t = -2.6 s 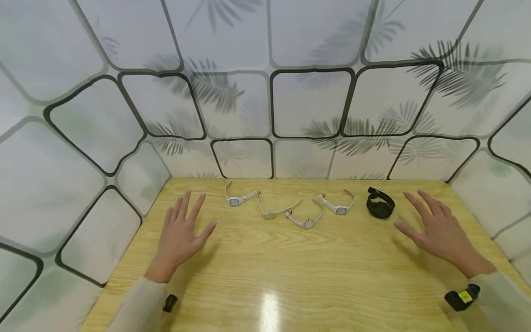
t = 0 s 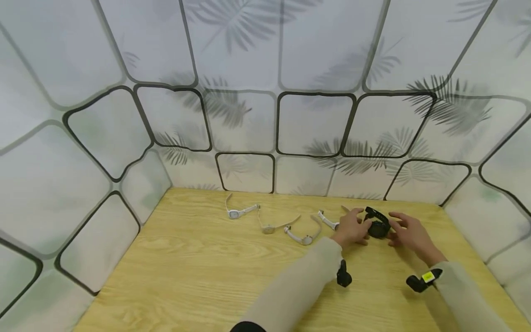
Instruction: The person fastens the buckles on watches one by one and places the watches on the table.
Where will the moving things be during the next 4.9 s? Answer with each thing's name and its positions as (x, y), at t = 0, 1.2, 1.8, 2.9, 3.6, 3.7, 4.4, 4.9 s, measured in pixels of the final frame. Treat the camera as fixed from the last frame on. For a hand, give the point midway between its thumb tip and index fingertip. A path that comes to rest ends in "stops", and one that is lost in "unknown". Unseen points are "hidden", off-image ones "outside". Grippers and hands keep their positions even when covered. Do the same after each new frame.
black sports watch: (377, 226) (376, 223) (370, 221) (355, 233) (352, 239) (351, 239) (345, 242) (342, 242)
left hand: (367, 214) (366, 214) (361, 213) (348, 219) (348, 226) (348, 226) (344, 224) (340, 222)
right hand: (388, 217) (386, 217) (382, 213) (365, 218) (360, 220) (360, 221) (359, 228) (356, 231)

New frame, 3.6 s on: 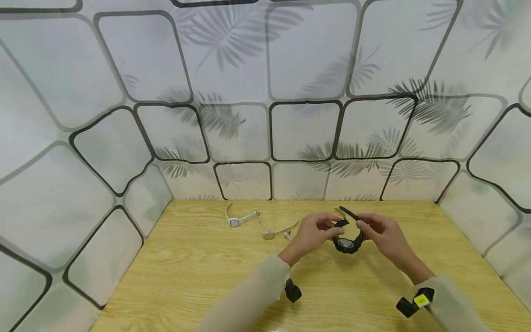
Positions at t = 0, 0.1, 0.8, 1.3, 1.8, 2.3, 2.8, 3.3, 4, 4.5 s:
black sports watch: (348, 238) (346, 238) (341, 241) (338, 241) (335, 241) (327, 240) (321, 239) (314, 242) (309, 242) (307, 243)
left hand: (343, 226) (343, 225) (339, 224) (335, 222) (333, 223) (325, 223) (322, 222) (313, 224) (312, 229) (313, 230)
right hand: (355, 220) (355, 220) (354, 227) (351, 231) (347, 231) (337, 230) (330, 228) (325, 236) (321, 236) (318, 237)

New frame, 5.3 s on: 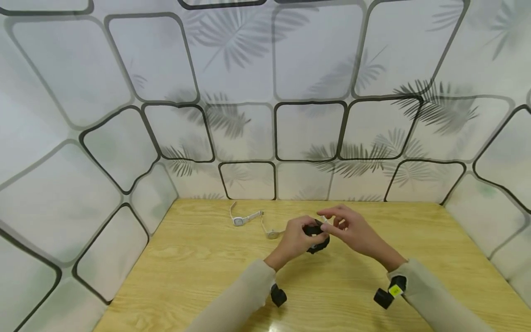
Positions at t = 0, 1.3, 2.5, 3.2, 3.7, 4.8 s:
left hand: (325, 231) (324, 230) (326, 229) (326, 231) (324, 230) (313, 229)
right hand: (320, 220) (325, 218) (331, 214) (327, 216) (324, 219) (323, 221)

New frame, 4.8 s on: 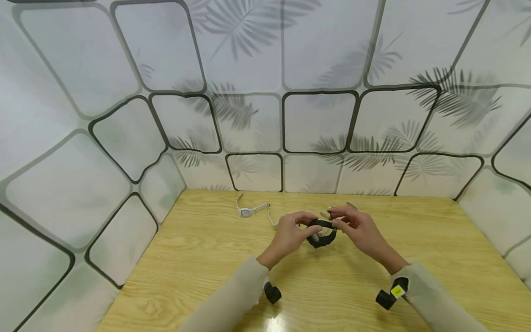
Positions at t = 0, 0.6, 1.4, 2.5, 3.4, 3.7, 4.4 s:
black sports watch: (322, 234) (319, 233) (317, 232) (316, 236) (318, 238) (324, 235) (346, 223)
left hand: (320, 223) (319, 224) (315, 221) (315, 222) (314, 225) (317, 220) (339, 218)
right hand: (330, 216) (324, 223) (326, 221) (323, 222) (329, 226) (333, 221) (356, 220)

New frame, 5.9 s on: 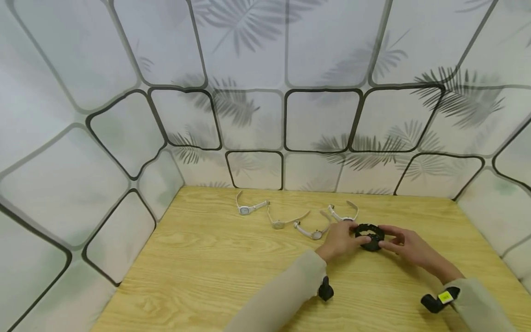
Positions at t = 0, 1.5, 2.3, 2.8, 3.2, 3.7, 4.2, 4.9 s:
black sports watch: (370, 238) (379, 246) stops
left hand: (364, 231) (339, 203) (342, 215) (343, 217) (341, 209) (341, 202) (338, 204) (328, 202)
right hand: (377, 233) (358, 203) (354, 210) (355, 211) (353, 202) (352, 197) (354, 197) (352, 203)

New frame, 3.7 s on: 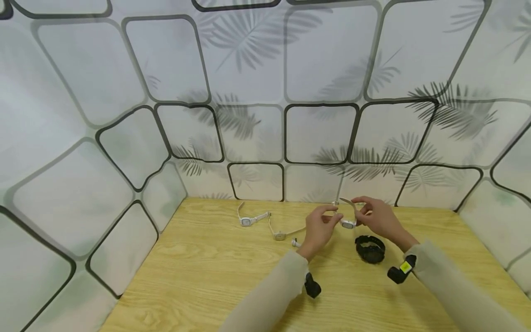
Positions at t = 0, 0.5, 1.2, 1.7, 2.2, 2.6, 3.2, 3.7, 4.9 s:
white strap watch: (348, 223) (347, 226) (340, 231) (335, 239) (328, 246) stops
left hand: (341, 211) (338, 213) (328, 212) (324, 214) (319, 221) (317, 218) (321, 221) (325, 228) (325, 228)
right hand: (352, 207) (354, 207) (351, 213) (347, 218) (339, 224) (335, 227) (331, 228) (329, 229) (326, 233)

